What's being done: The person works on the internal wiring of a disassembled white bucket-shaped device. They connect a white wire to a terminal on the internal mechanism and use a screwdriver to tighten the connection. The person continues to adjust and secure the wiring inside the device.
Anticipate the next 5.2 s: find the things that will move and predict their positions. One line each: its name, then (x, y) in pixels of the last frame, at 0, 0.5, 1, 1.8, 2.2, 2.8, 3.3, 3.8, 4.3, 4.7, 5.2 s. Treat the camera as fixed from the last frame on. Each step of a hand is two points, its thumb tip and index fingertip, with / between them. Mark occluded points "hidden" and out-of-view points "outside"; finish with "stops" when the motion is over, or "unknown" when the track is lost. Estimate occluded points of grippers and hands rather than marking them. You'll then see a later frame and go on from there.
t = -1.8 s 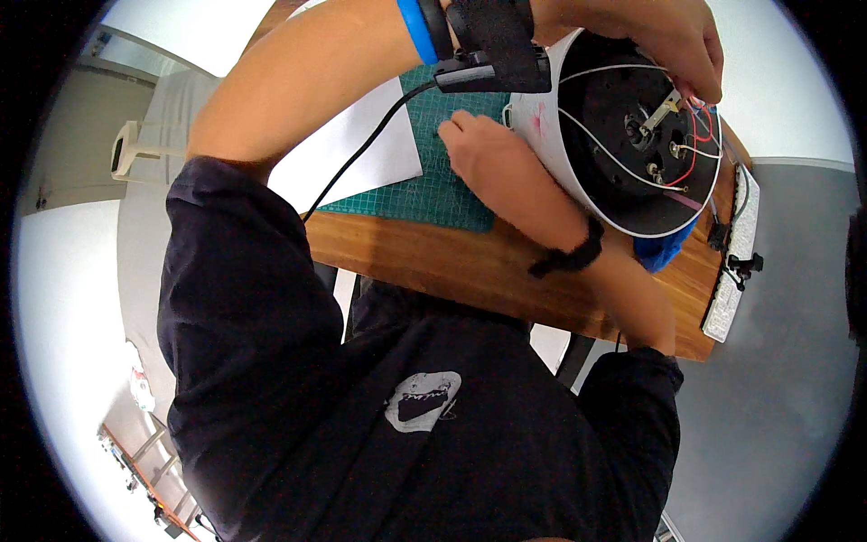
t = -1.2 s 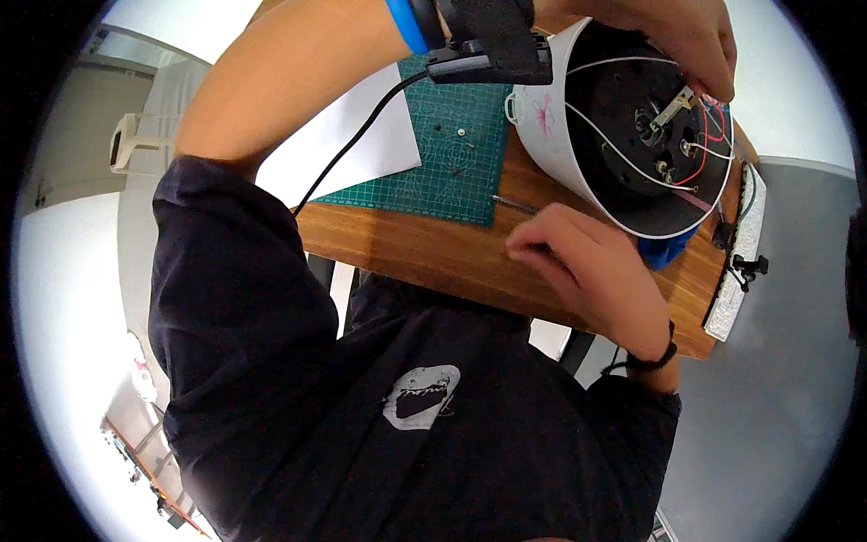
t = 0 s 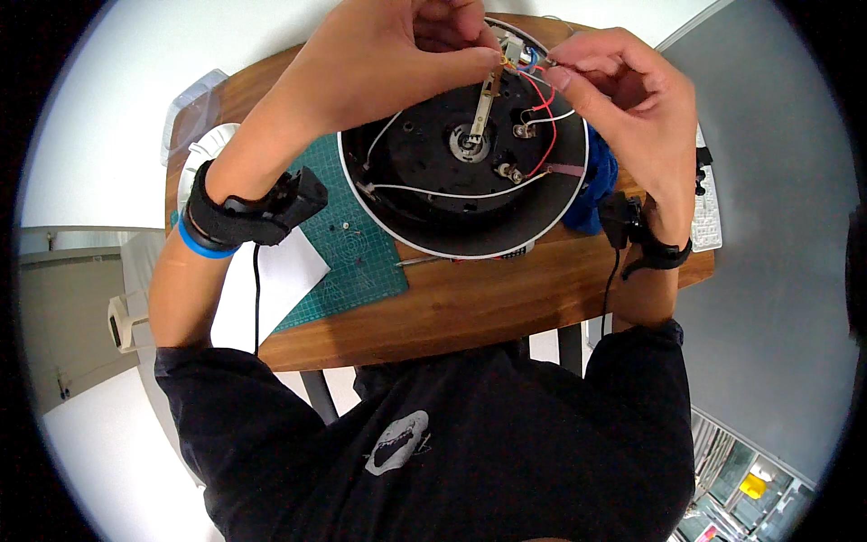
white wire with ring terminal: (396, 117) (393, 125) (389, 123) (384, 129) (400, 109) (421, 91) (407, 102) (399, 112) (435, 86) (471, 63) (478, 70)
small metal screw: (549, 62) (543, 86) (536, 93) (517, 63) hidden hidden hidden hidden hidden hidden hidden
small silver nut: (345, 225) (345, 225) (345, 225) (345, 225) (345, 225) hidden hidden hidden (537, 66) (523, 72) (520, 72)
left hand: (492, 61)/(464, 40) (498, 68)/(465, 51) (492, 67)/(461, 48) (506, 67)/(480, 58) (494, 50)/(471, 46) (495, 43)/(480, 36) (496, 46)/(470, 43) (490, 61)/(493, 47) (513, 63)/(484, 41) (513, 59)/(482, 39) (506, 72)/(481, 45)
right hand: (560, 79)/(558, 53) (550, 100)/(543, 70) (540, 109)/(541, 82) (538, 72)/(533, 50) (434, 318)/(408, 301) (351, 247)/(339, 244) (355, 234)/(349, 228) (424, 347)/(387, 330) (547, 73)/(548, 54) (529, 85)/(528, 66) (523, 88)/(524, 68)

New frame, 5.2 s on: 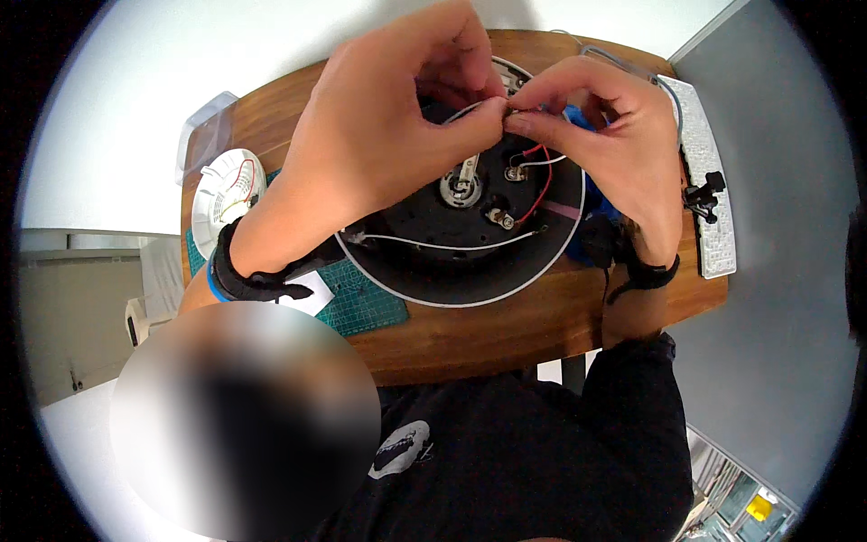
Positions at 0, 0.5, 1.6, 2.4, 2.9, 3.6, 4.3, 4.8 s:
white wire with ring terminal: (463, 111) hidden hidden hidden hidden (449, 172) (404, 190) (402, 189)
small silver nut: (509, 111) (506, 108) (510, 110) (510, 110) (512, 111) (532, 112) hidden hidden
left hand: (495, 111)/(465, 84) (493, 108)/(465, 86) (478, 123)/(477, 89) (490, 127)/(482, 94) (513, 102)/(491, 86) (500, 120)/(497, 106) (516, 117)/(511, 105) (513, 117)/(505, 106)
right hand: (516, 125)/(516, 103) (505, 122)/(507, 104) (515, 125)/(509, 96) (516, 119)/(512, 95) (520, 122)/(522, 102) (542, 120)/(538, 99) (531, 109)/(534, 85) (537, 109)/(533, 87)

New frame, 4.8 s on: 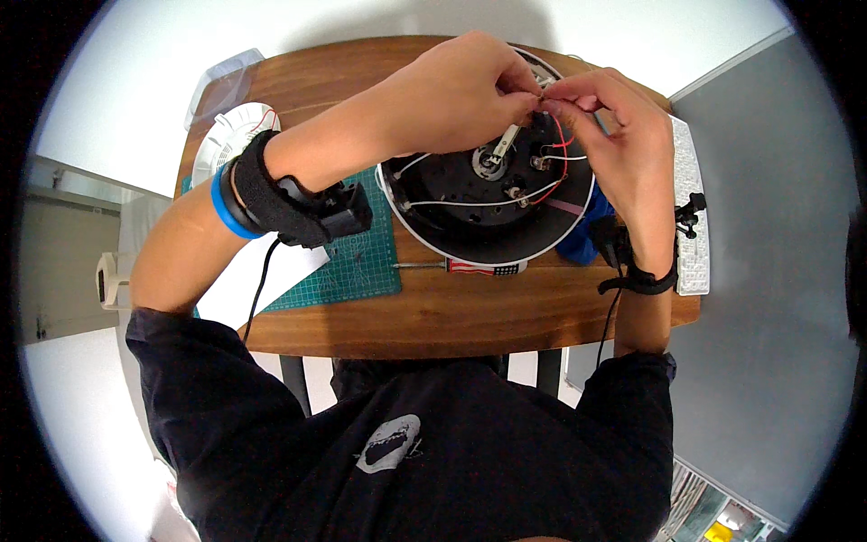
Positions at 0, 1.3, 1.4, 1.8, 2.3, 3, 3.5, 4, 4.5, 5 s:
white wire with ring terminal: (424, 156) (434, 148) (436, 147) (443, 142) (446, 142) (444, 143) (441, 142) (444, 133) stops
left hand: (536, 110)/(528, 102) (537, 97)/(524, 98) (539, 96)/(526, 97) (544, 92)/(515, 106) (545, 91)/(522, 106) (546, 88)/(520, 104) (526, 99)/(528, 93) (526, 101)/(523, 95) (522, 102)/(521, 96) (519, 105)/(523, 98)

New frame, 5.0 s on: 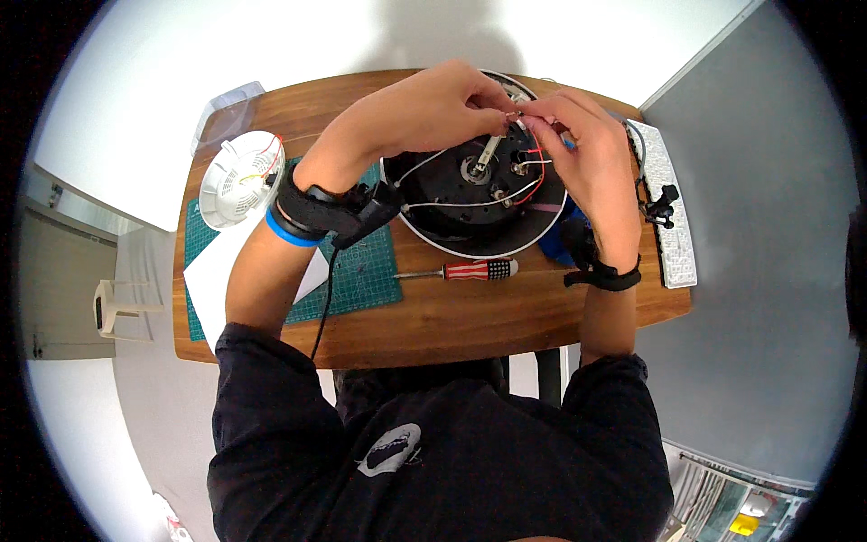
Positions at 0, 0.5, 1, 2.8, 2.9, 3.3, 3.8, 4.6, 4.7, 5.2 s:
white wire with ring terminal: (444, 149) (423, 161) (490, 123) (417, 167) stops

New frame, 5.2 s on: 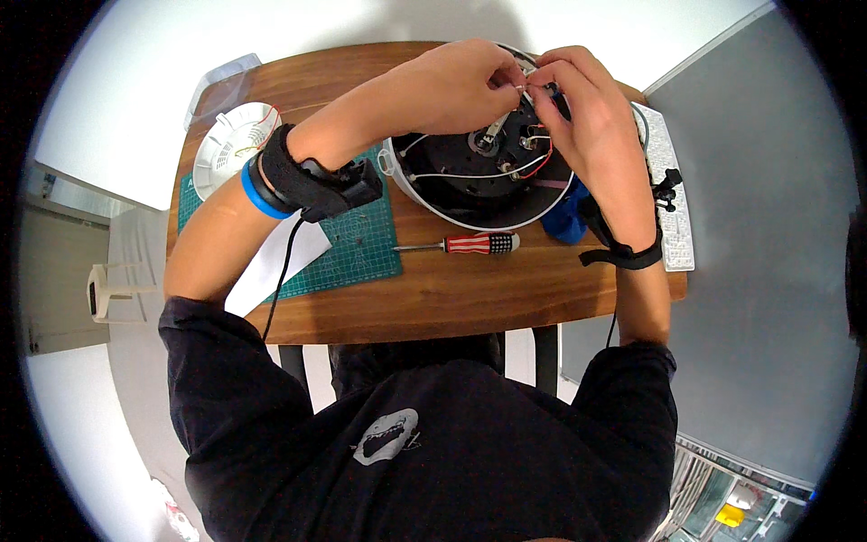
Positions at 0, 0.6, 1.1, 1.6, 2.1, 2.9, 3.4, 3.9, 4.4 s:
white wire with ring terminal: (424, 135) (424, 137) (423, 142) (468, 118) (473, 108) (423, 158) stops
left hand: (517, 96)/(512, 91) (514, 98)/(515, 90) (516, 103)/(519, 88) (450, 127)/(485, 97) (443, 122)/(475, 92) (399, 147)/(416, 100) (416, 189)/(392, 92) (389, 175)/(364, 78) (377, 172)/(372, 91)
right hand: (537, 94)/(545, 83) (537, 92)/(544, 81) (537, 94)/(544, 79) (542, 148)/(536, 87) (523, 161)/(505, 95) (496, 179)/(482, 138) (504, 199)/(565, 87) (489, 179)/(522, 91) (495, 191)/(509, 131)

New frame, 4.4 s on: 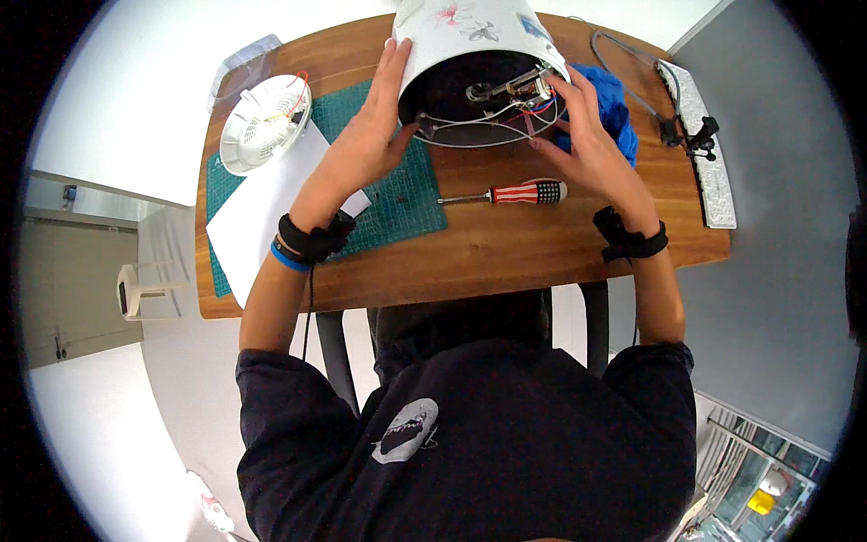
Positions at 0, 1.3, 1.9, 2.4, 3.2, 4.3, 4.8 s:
white wire with ring terminal: (485, 121) (523, 125) (495, 124) stops
left hand: (414, 125)/(404, 41) (515, 149)/(531, 115) (325, 144)/(330, 131) (377, 194)/(380, 185) (369, 174)/(371, 169) (339, 173)/(347, 157) (363, 167)/(377, 148)
right hand: (536, 139)/(545, 76) (559, 125)/(557, 111) (560, 137)/(551, 121) (441, 200)/(427, 184) (415, 187)/(413, 178) (423, 191)/(424, 188) (428, 195)/(434, 189)

